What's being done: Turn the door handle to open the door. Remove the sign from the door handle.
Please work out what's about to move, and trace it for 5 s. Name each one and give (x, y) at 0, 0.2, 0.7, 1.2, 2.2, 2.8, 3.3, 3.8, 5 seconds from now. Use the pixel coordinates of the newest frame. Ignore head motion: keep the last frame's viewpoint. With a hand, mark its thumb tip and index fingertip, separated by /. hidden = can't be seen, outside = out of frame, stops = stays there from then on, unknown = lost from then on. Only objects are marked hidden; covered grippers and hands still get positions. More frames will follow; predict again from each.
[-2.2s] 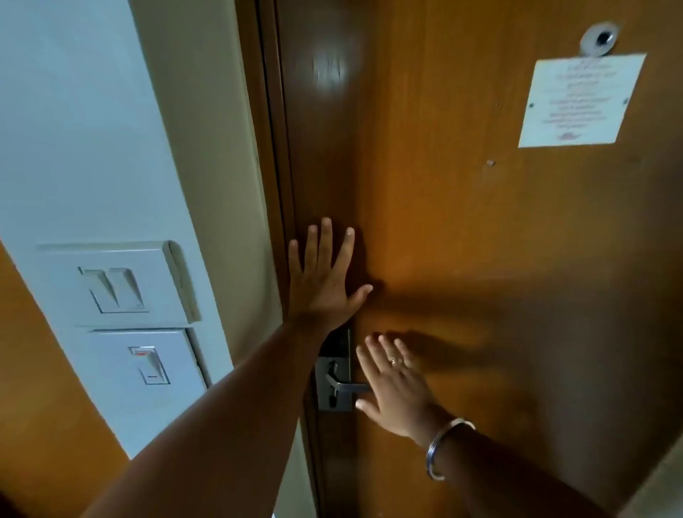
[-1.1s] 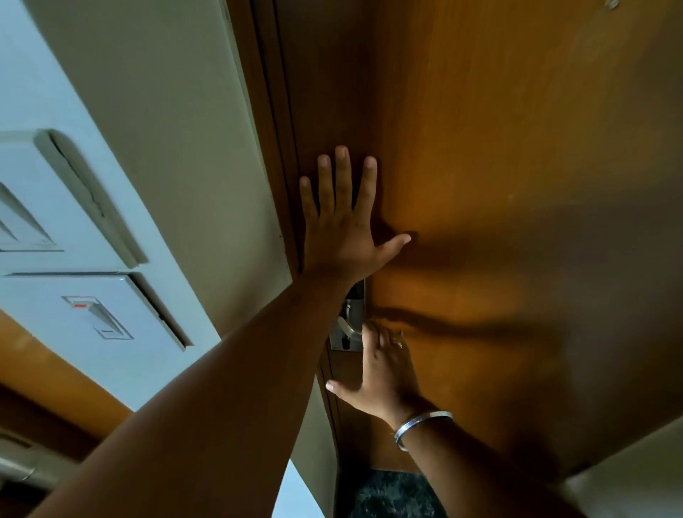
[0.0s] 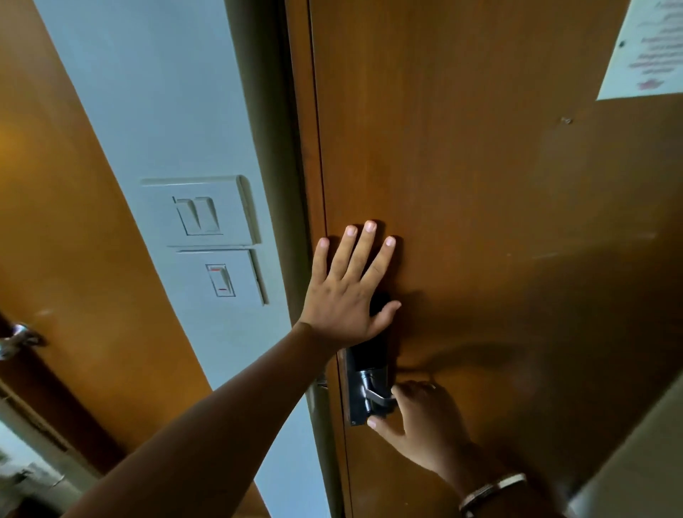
brown wooden door: (502, 246) (512, 259) (562, 343) outside outside outside outside outside (485, 347)
silver lever door handle: (382, 399) (398, 430) (396, 370) stops
white do-not-disturb sign: hidden hidden hidden outside outside outside outside outside (232, 452)
left hand: (395, 295)/(384, 236) (404, 328)/(395, 258) (369, 441)/(374, 333) outside outside outside outside outside/(490, 517) (251, 375)/(257, 372)
right hand: (365, 416)/(390, 401) (365, 435)/(399, 438) (377, 475)/(517, 404) unknown

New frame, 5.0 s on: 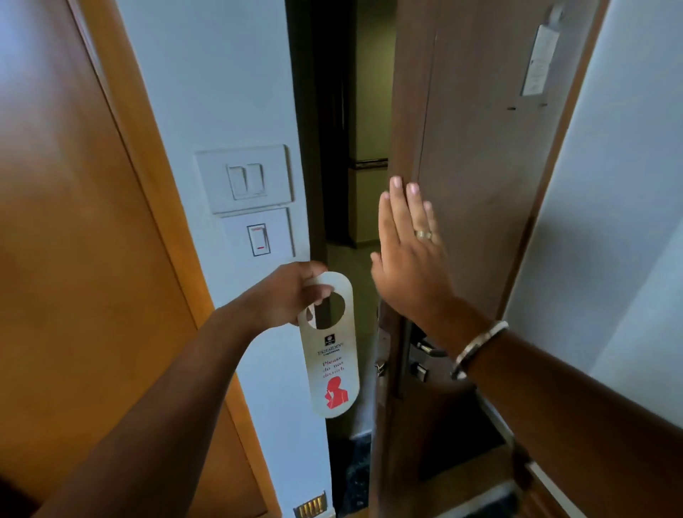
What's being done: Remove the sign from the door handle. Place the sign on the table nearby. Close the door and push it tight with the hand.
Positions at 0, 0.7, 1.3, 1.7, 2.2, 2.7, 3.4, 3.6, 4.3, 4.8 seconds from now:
brown wooden door: (464, 230) (445, 206) (445, 206) (445, 206) (445, 206) (445, 206) (506, 103) (489, 100) (450, 111) (442, 111)
white do-not-disturb sign: (330, 345) (456, 313) (599, 406) (618, 505) outside hidden hidden hidden hidden hidden
left hand: (331, 287)/(330, 287) (443, 260)/(443, 260) (557, 356)/(557, 355) (571, 441)/(573, 438) (568, 458)/(566, 457) (488, 352)/(478, 328) (392, 168)/(381, 108) (376, 171)/(363, 108) (355, 172)/(343, 110) (352, 168)/(341, 108)
right hand: (384, 250)/(390, 193) (457, 309)/(458, 305) (623, 401)/(626, 406) (645, 500)/(644, 508) outside (553, 388)/(538, 357) (402, 174)/(407, 122) (391, 166)/(401, 117) (373, 166)/(384, 119) (369, 162)/(380, 114)

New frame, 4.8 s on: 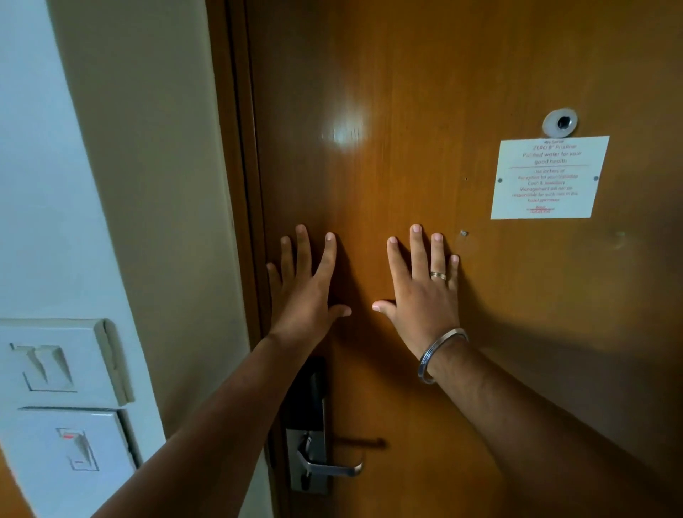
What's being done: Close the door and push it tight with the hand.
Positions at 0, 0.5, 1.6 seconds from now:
brown wooden door: (470, 267) (436, 284) (440, 281)
left hand: (346, 310)/(325, 231) (345, 312)/(329, 234) (352, 304)/(322, 250)

